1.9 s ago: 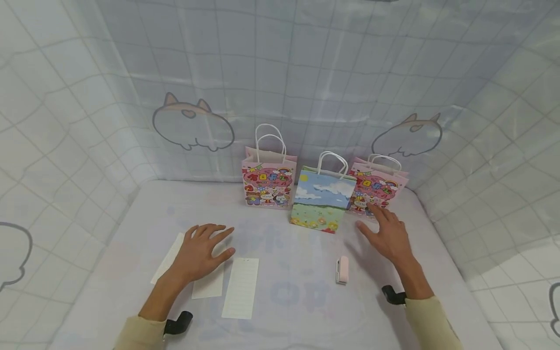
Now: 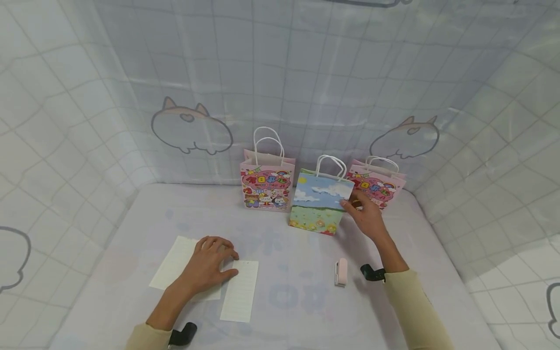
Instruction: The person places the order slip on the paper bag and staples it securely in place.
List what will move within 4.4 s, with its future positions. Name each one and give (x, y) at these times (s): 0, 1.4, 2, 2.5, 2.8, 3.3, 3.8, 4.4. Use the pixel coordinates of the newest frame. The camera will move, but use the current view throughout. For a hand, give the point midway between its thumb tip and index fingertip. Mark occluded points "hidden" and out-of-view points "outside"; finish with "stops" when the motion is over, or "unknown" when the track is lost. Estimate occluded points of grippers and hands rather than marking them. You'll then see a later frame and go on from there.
blue and green landscape paper bag: (319, 203) (317, 209) (316, 213) (311, 217) (309, 218) (303, 221) (300, 222) (293, 227)
white order slip: (239, 291) (239, 297) (242, 291) (250, 282) (256, 278) (269, 265) (279, 253) (284, 241)
left hand: (228, 269) (230, 273) (233, 267) (237, 261) (242, 259) (253, 253) (262, 246) (268, 236)
right hand: (337, 199) (335, 203) (334, 207) (330, 210) (327, 213) (322, 218) (318, 219) (313, 220)

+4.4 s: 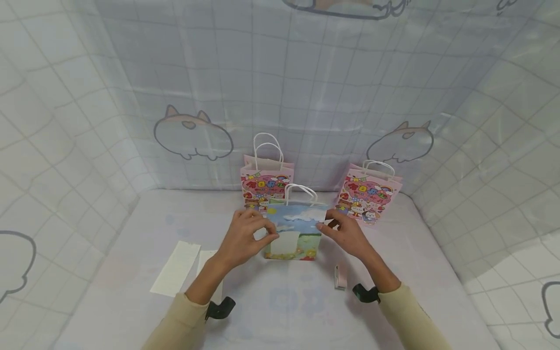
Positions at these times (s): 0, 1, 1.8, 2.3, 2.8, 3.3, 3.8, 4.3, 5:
white order slip: (284, 243) (288, 231) stops
left hand: (268, 238) (271, 219) (270, 214) (270, 209) (271, 210) (271, 210) (271, 210) (273, 210) (275, 213)
right hand: (312, 223) (308, 226) (306, 227) (306, 227) (306, 226) (305, 226) (301, 216) (295, 212) (295, 214)

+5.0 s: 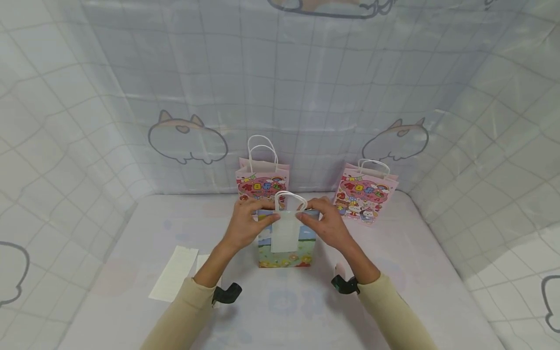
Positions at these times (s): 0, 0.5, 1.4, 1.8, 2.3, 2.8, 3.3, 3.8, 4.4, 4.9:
right hand: (290, 215) (290, 215) (296, 215) (307, 220) (321, 231) (335, 247) (337, 269) (334, 283) stops

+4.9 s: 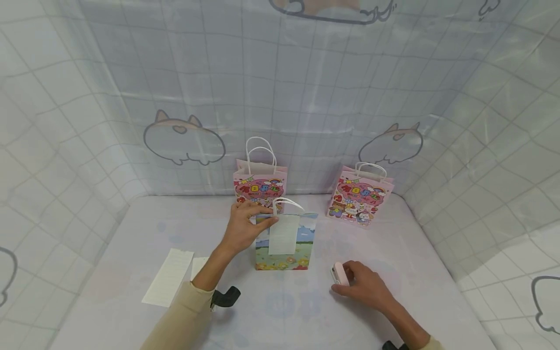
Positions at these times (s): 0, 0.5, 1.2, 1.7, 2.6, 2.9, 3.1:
small pink stapler: (339, 275) (341, 273) (342, 267) (350, 248) (352, 208) (344, 201) (336, 196)
right hand: (331, 281) (336, 276) (331, 270) (336, 250) (340, 211) (330, 203) (323, 197)

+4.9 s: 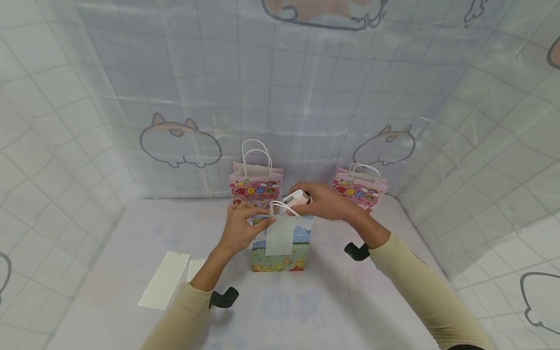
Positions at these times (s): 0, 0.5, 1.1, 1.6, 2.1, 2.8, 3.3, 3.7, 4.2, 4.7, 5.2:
small pink stapler: (296, 200) (293, 204) (289, 208) (286, 211) stops
right hand: (282, 207) (280, 211) (273, 216) (271, 218) (272, 219) (271, 218) (272, 221) (274, 222) (273, 220) (273, 221) (277, 223)

